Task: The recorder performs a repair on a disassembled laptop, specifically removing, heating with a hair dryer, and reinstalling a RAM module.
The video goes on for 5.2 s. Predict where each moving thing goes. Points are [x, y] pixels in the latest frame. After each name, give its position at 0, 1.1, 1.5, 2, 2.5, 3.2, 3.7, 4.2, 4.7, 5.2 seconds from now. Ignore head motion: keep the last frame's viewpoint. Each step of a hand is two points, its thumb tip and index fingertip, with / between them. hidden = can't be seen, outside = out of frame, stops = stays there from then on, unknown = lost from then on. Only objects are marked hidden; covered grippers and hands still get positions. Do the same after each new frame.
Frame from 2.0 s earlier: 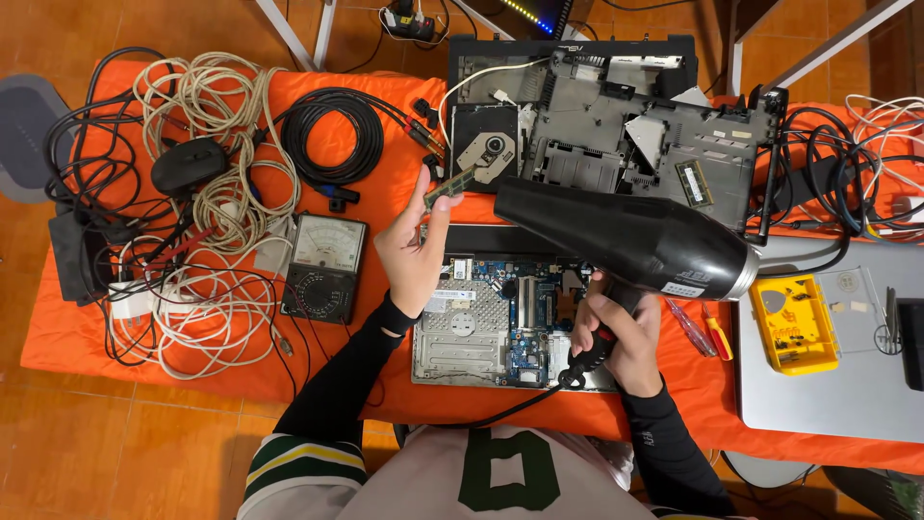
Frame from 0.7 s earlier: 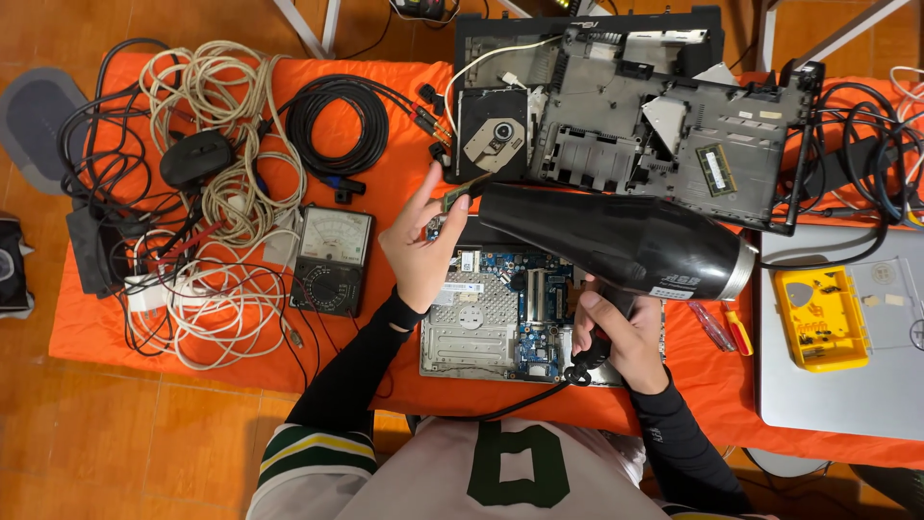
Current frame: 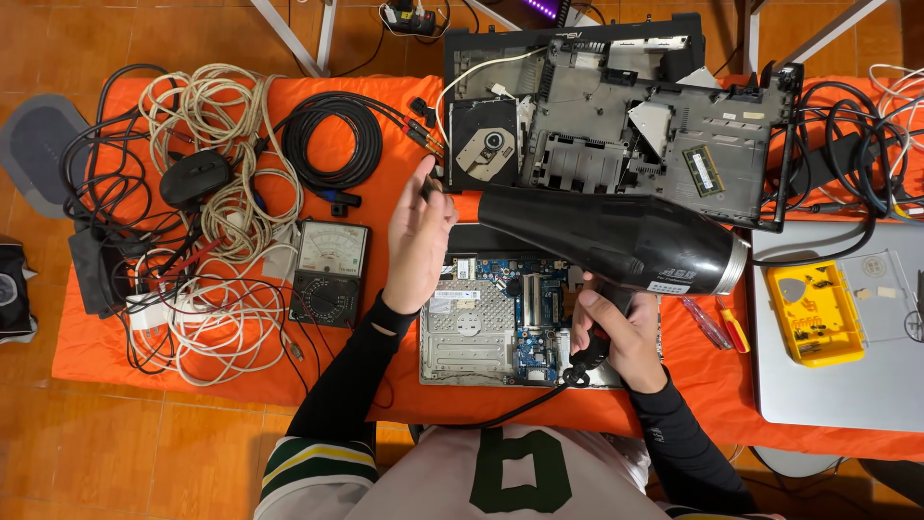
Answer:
green RAM module: [430, 188] [431, 196] [448, 196] [450, 197] [457, 199] [463, 200] [463, 200] [463, 201] [456, 200] [451, 199]
left hand: [435, 198]/[435, 159] [403, 202]/[447, 167] [441, 215]/[444, 164] [443, 224]/[448, 168] [460, 229]/[453, 167] [454, 225]/[460, 171] [461, 229]/[460, 170] [463, 232]/[462, 168] [429, 208]/[467, 181] [420, 204]/[462, 181]

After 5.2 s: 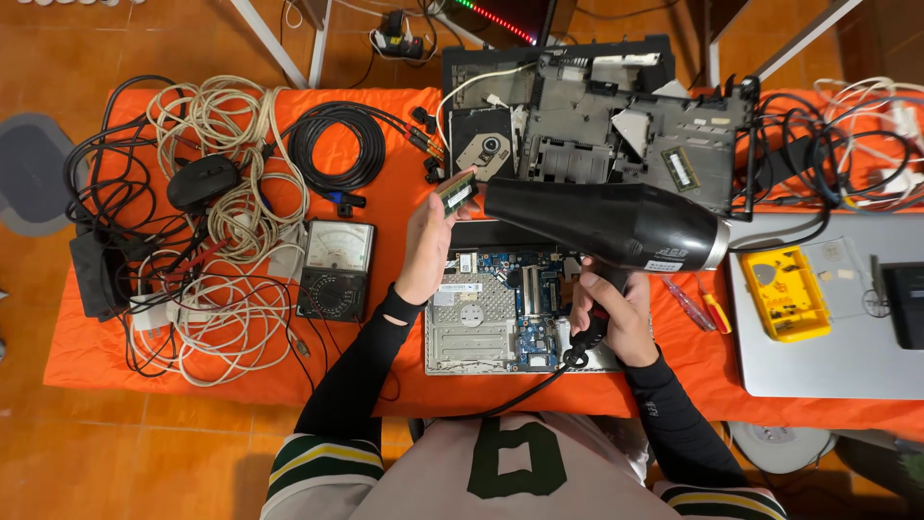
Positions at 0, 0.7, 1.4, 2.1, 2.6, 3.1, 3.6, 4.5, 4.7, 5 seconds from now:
black hair dryer: [614, 227] [619, 210] [623, 206] [622, 208] [619, 209] [622, 210] [620, 211] [620, 213] stops
green RAM module: [459, 192] [456, 188] [469, 187] [472, 188] [475, 189] [478, 188] [477, 189] [477, 189] [473, 189] [469, 189]
left hand: [431, 196]/[468, 176] [433, 191]/[464, 166] [449, 188]/[476, 165] [456, 197]/[478, 168] [462, 195]/[480, 164] [462, 197]/[484, 164] [462, 195]/[486, 164] [458, 195]/[485, 165] stops
right hand: [588, 279]/[582, 264] [596, 266]/[591, 254] [600, 262]/[595, 250] [598, 262]/[594, 250] [598, 262]/[593, 252] [598, 263]/[593, 253] [600, 264]/[594, 254] [599, 267]/[593, 257] [597, 267]/[593, 259] [591, 268]/[586, 260]

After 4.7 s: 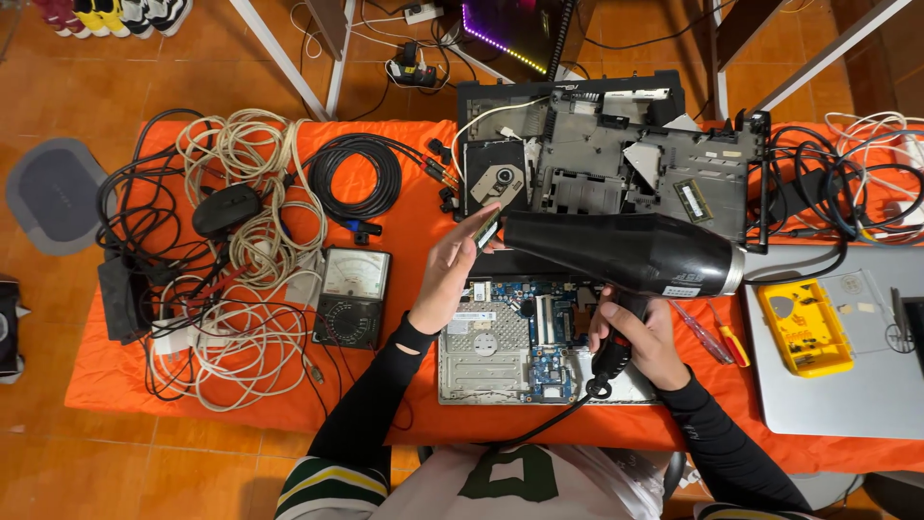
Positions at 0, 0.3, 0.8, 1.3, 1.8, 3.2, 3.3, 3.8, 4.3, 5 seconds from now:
left hand: [469, 239]/[496, 207] [467, 240]/[491, 208] [470, 243]/[493, 210] [472, 244]/[494, 210] [475, 247]/[497, 211] [504, 262]/[491, 200] [503, 263]/[492, 201] [497, 261]/[493, 204] [491, 260]/[494, 205] [488, 254]/[496, 208]

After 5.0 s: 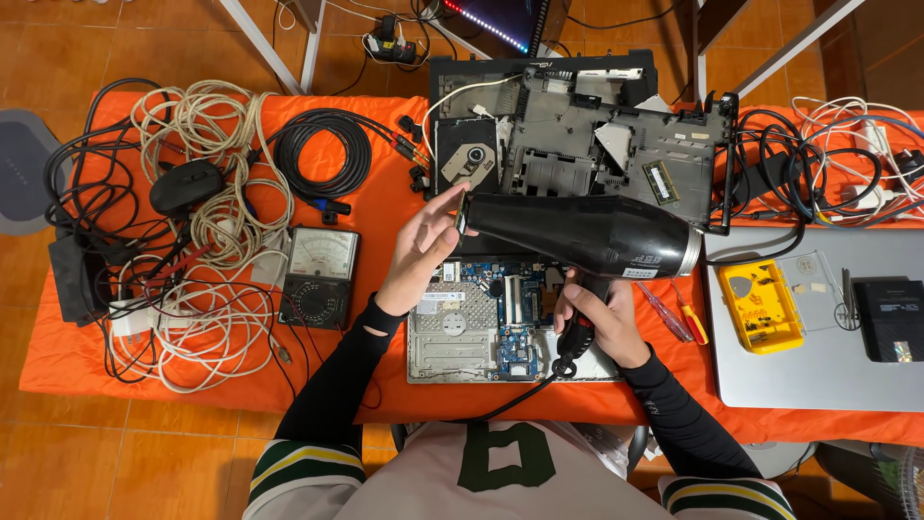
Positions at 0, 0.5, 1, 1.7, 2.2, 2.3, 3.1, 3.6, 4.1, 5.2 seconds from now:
black hair dryer: [593, 238] [595, 238] [595, 237] [597, 237] [600, 238] [598, 239] [588, 205] [487, 103] [386, 108] [349, 129]
green RAM module: [462, 212] [465, 213] [462, 213] [457, 201] [441, 199] [434, 193] [427, 183] [338, 155] [320, 156] [412, 169]
left hand: [454, 232]/[466, 186] [461, 237]/[467, 187] [447, 223]/[467, 188] [467, 236]/[448, 171] [465, 225]/[434, 168] [455, 217]/[428, 165] [438, 192]/[426, 176] [347, 156]/[337, 162] [326, 156]/[315, 165] [419, 173]/[409, 177]
right hand: [571, 289]/[569, 280] [573, 289]/[569, 280] [572, 290]/[568, 281] [576, 288]/[570, 278] [577, 288]/[571, 277] [576, 289]/[570, 279] [563, 267]/[560, 254] [477, 156]/[477, 152] [381, 139]/[383, 143] [534, 235]/[531, 214]

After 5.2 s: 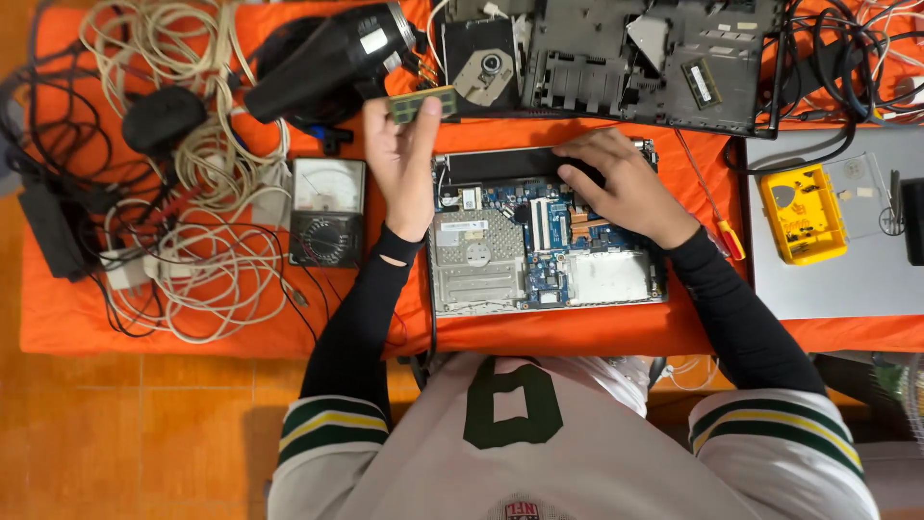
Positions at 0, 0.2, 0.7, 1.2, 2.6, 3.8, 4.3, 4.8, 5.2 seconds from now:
green RAM module: [422, 104] [460, 122] [481, 143] [502, 158] [537, 190] [537, 171] [543, 169] [537, 168] [531, 168]
left hand: [431, 110]/[418, 115] [469, 125]/[453, 128] [498, 145]/[480, 143] [515, 160]/[496, 152] [537, 206]/[536, 168] [527, 181]/[527, 132] [528, 182]/[528, 159] [524, 180]/[525, 166] [523, 178]/[515, 162]
right hand: [563, 178]/[558, 153] [565, 194]/[561, 173] [583, 191]/[581, 175] [604, 189]/[598, 174] [568, 205]/[569, 169] [575, 181]/[582, 148] [575, 180]/[583, 149] [574, 177]/[578, 144] [568, 178]/[567, 152]

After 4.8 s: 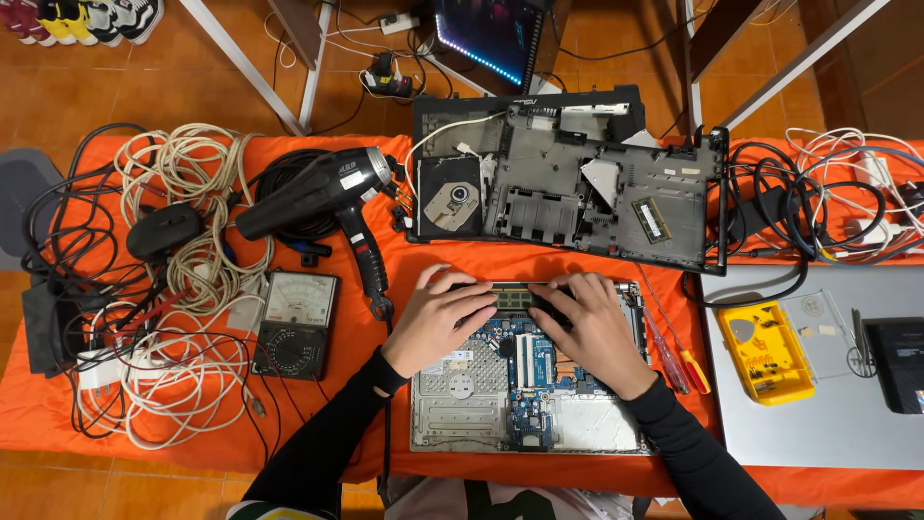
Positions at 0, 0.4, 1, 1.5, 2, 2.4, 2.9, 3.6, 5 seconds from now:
red multimeter probe: [144, 309] [144, 309] hidden hidden [288, 271] [417, 292] [549, 314] [482, 261] [477, 269]
left hand: [490, 317]/[492, 303] [487, 317]/[482, 301] [264, 294]/[241, 272] [167, 294]/[149, 286] [254, 292]/[259, 274] [515, 316]/[540, 292] [489, 336]/[547, 296] [488, 283]/[482, 266] [480, 269]/[468, 262]
right hand: [535, 318]/[539, 288] [531, 318]/[530, 293] [529, 306]/[531, 289] [520, 310]/[519, 295] [536, 309]/[534, 284] [543, 306]/[560, 264] [550, 309]/[546, 286] [553, 296]/[549, 281] [536, 299]/[527, 288]

